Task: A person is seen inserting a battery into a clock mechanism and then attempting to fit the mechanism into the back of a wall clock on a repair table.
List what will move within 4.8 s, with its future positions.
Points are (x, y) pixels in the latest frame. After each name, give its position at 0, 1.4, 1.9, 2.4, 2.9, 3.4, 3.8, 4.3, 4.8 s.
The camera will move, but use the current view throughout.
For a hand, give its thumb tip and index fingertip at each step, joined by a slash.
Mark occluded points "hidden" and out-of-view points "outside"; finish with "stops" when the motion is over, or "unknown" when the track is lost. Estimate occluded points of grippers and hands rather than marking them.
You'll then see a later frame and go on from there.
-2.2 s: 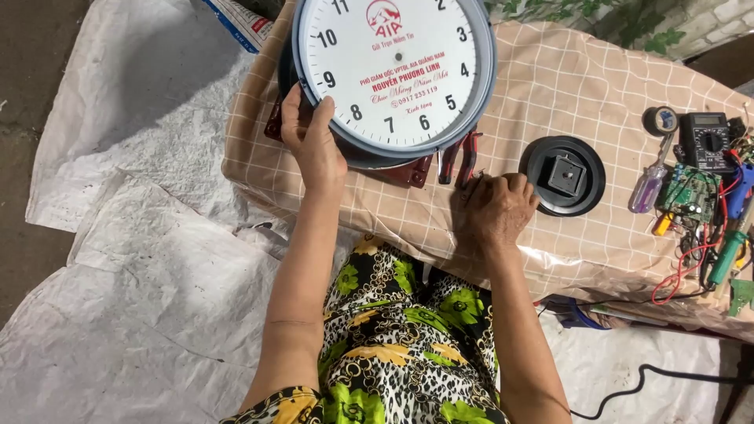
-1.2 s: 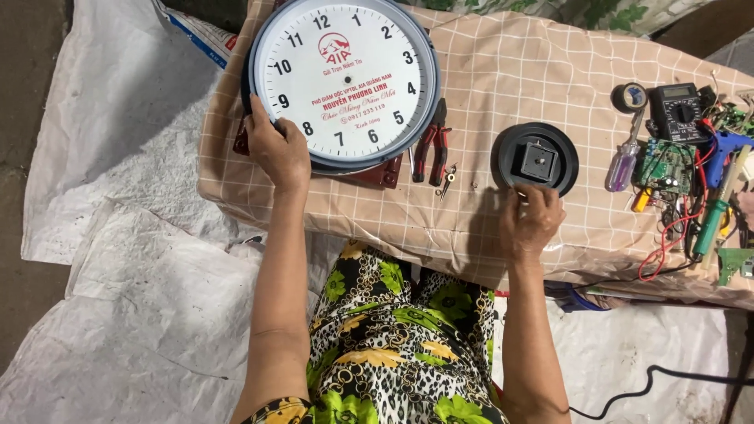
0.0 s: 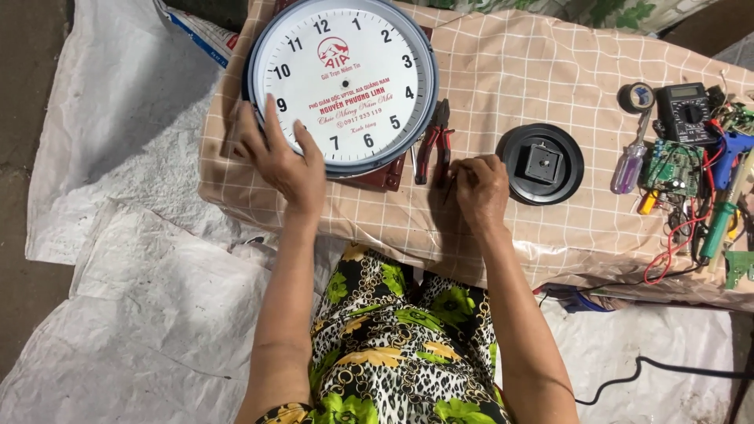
round black back cover with square opening: (541, 164) (550, 169) (555, 165) (535, 108) (531, 114) stops
black clock mechanism with battery: (542, 164) (542, 164) (542, 164) (542, 164) (542, 164) (556, 174) (560, 181) (546, 177) (539, 185)
small metal clock pin: hidden (568, 209) (576, 211) (576, 208) (579, 204) (578, 206) (575, 205) (569, 193) (563, 181)
left hand: (296, 118)/(271, 95) (544, 186)/(555, 163) (544, 186)/(564, 154) (532, 128)/(542, 93) (561, 179)/(572, 142) (556, 190)/(563, 166) (559, 195)/(567, 175) (552, 161)/(544, 159) (532, 166)/(535, 173)
right hand: (459, 170)/(460, 166) (575, 208)/(578, 206) (587, 209)/(588, 209) (584, 211)/(589, 205) (586, 204)/(586, 203) (586, 205)/(587, 204) (581, 204)/(584, 203) (565, 197)/(566, 190) (570, 191)/(579, 180)

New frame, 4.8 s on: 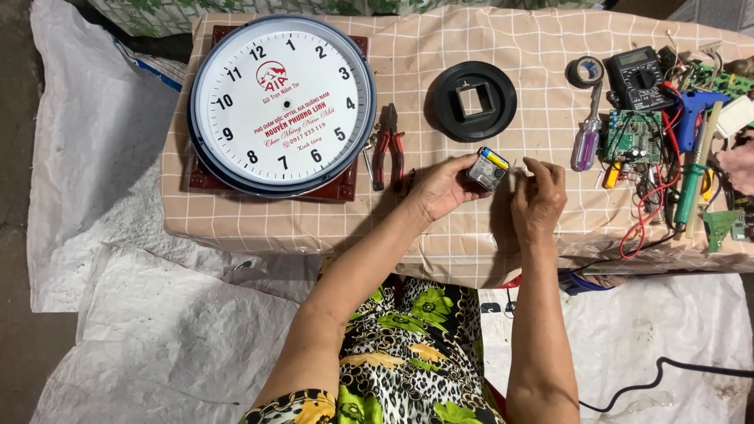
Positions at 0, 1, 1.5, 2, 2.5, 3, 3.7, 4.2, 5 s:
black clock mechanism with battery: (488, 170) (478, 173) (481, 173) (471, 171) (469, 178) (473, 181) (472, 168) (476, 172) (469, 163)
clear plastic mechanism lid: (485, 174) (477, 177) (483, 176) (476, 176) (473, 182) (474, 185) hidden hidden hidden
left hand: (476, 151)/(482, 158) (471, 155)/(482, 163) (469, 158)/(476, 156) (456, 140)/(478, 144) (473, 150)/(480, 165) (481, 157)/(493, 156) (467, 152)/(485, 148) (474, 151)/(485, 152) (484, 164)/(486, 155)
right hand: (519, 171)/(524, 159) (461, 187)/(486, 154) (466, 184)/(501, 155) (457, 186)/(490, 157) (450, 188)/(479, 161) (455, 190)/(481, 164) (482, 185)/(486, 171) (484, 183)/(487, 171) (488, 187)/(493, 176)

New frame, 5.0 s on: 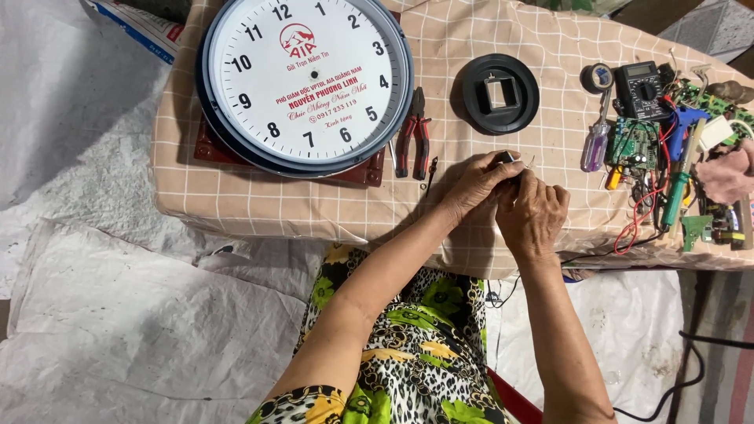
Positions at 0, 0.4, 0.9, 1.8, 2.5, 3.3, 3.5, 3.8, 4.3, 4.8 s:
clear plastic mechanism lid: hidden hidden hidden hidden (518, 177) (555, 175) (554, 178) (558, 174) (566, 168) (566, 168)
left hand: (521, 166)/(518, 157) (527, 169)/(523, 153) (528, 174)/(522, 163) (531, 171)/(525, 162) (512, 155)/(520, 167) (500, 150)/(522, 147) (502, 146)/(526, 147) (504, 141)/(533, 152) (506, 139)/(535, 152) (502, 139)/(529, 146)
right hand: (514, 188)/(521, 178) (517, 193)/(522, 188) (519, 198)/(524, 190) (522, 199)/(528, 181) (502, 188)/(526, 165) (546, 176)/(565, 163) (542, 183)/(566, 163) (544, 173)/(564, 157) (519, 170)/(529, 168) (546, 166)/(551, 167)

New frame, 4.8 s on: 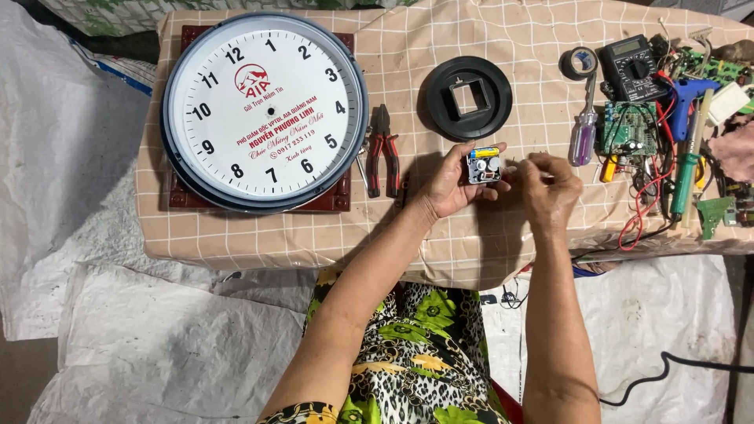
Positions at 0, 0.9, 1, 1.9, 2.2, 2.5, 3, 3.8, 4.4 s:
left hand: (471, 139)/(503, 142) (464, 136)/(498, 139) (467, 137)/(499, 142) (470, 139)/(502, 139) (474, 138)/(504, 139) (473, 136)/(499, 138) (482, 151)/(499, 142) (482, 146)/(495, 150) (488, 152)/(495, 163)
right hand: (523, 161)/(528, 162) (495, 175)/(496, 169) (492, 173)/(492, 167) (485, 169)/(491, 163) (481, 167)/(491, 164) (477, 164)/(493, 166) (495, 170)/(501, 168) (504, 170)/(510, 173) (494, 165)/(505, 164)

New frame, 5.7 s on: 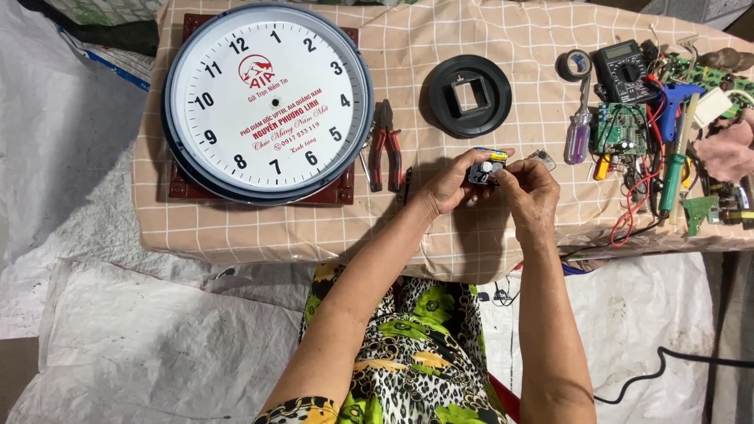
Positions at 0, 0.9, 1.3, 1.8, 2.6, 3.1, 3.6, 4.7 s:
black clock mechanism with battery: (487, 167) (489, 169) (488, 168) (489, 169) (489, 179) (504, 176) (492, 178) (484, 187)
left hand: (494, 145)/(500, 160) (492, 147)/(499, 157) (489, 147)/(498, 158) (494, 157)/(497, 168) (494, 169)/(496, 176) (497, 172)/(502, 167) (488, 173)/(489, 164) (477, 187)/(479, 167)
right hand: (498, 170)/(508, 171) (500, 172)/(496, 170) (485, 172)/(486, 172) (507, 174)/(505, 171) (514, 170)/(508, 161) (524, 175)/(527, 173) (512, 184)/(514, 183) (493, 181)/(500, 173)

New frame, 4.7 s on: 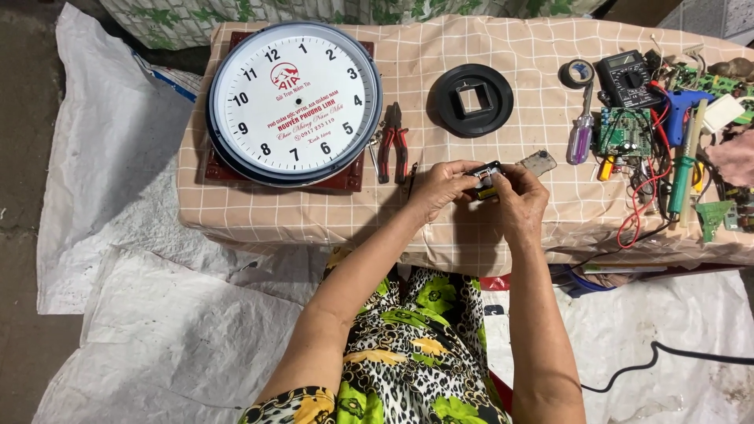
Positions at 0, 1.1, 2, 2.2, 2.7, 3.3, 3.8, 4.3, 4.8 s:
black clock mechanism with battery: (485, 181) (481, 183) (486, 164) (487, 162) stops
left hand: (478, 180)/(482, 164) (475, 177)/(481, 166) (476, 184)/(478, 143) stops
right hand: (493, 175)/(500, 167) (485, 176)/(493, 164) (495, 175)/(505, 156) (496, 177)/(502, 156) (491, 178)/(486, 160) (493, 167)/(489, 154) (503, 166)/(496, 147) (499, 171)/(491, 156) (499, 179)/(487, 154)

